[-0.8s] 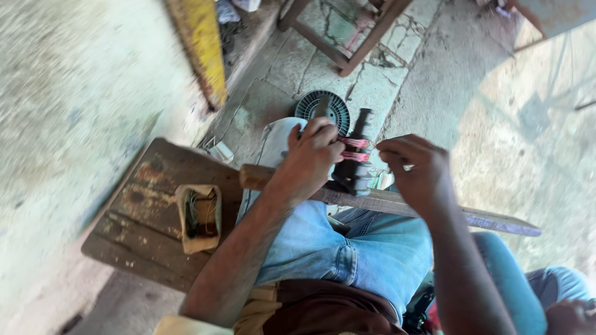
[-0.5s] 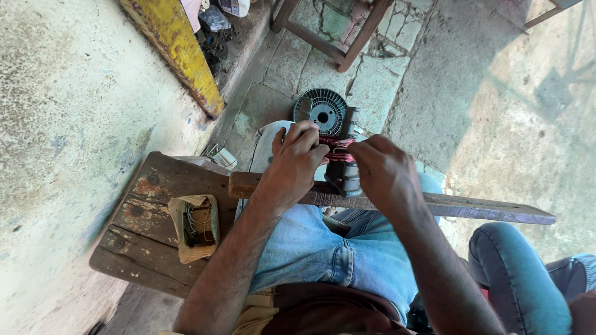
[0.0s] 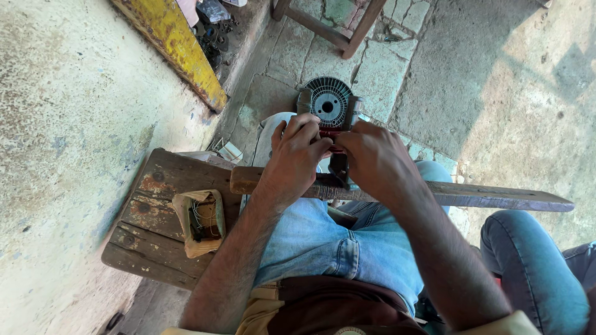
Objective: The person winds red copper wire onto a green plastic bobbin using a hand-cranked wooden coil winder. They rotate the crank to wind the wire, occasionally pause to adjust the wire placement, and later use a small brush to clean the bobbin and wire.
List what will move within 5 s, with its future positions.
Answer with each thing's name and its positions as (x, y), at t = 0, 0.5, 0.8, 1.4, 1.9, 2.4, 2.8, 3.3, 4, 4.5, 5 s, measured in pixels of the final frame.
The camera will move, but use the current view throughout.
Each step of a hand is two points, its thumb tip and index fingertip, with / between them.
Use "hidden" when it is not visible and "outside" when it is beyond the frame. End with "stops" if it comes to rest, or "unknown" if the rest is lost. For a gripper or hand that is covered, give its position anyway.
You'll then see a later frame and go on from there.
wooden coil winder with bobbin and red wire coils: (377, 192) (381, 190) (383, 190) (383, 190) (382, 190) (391, 188) stops
left hand: (327, 156)/(329, 147) (320, 154)/(327, 145) (313, 148)/(324, 140) (318, 155)/(327, 143) (327, 153)/(321, 143) (323, 146)/(321, 141) (327, 149)/(323, 142) (327, 146)/(319, 142) (326, 144)/(318, 141) (326, 141)/(320, 135) (321, 151)/(319, 136)
right hand: (344, 151)/(339, 148) (330, 167)/(332, 161) (344, 167)/(337, 157) (339, 136)/(334, 132) (340, 142)/(336, 138) (338, 165)/(334, 155) (334, 150)/(333, 142) (329, 151)/(330, 143) (331, 147)/(338, 138) (329, 148)/(336, 133) (334, 150)/(333, 137)

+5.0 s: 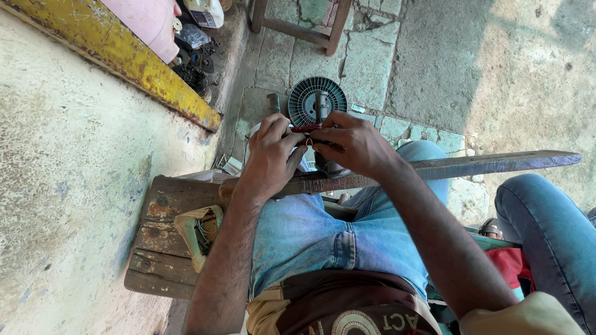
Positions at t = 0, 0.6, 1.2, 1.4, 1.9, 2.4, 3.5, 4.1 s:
wooden coil winder with bobbin and red wire coils: (376, 175) (375, 178) (374, 177) (375, 175) (373, 174) (347, 177) (350, 196) (374, 189)
left hand: (306, 152)/(301, 139) (307, 153)/(298, 146) (307, 148)/(299, 144) (306, 146)/(297, 138) (299, 144)/(295, 141) (305, 141)/(296, 135) (241, 158)/(245, 149) (263, 175)/(260, 152)
right hand: (317, 148)/(314, 136) (314, 151)/(314, 142) (311, 150)/(311, 142) (312, 151)/(310, 137) (310, 148)/(306, 133) (311, 149)/(310, 132) (326, 162)/(327, 151) (321, 207)/(323, 200)

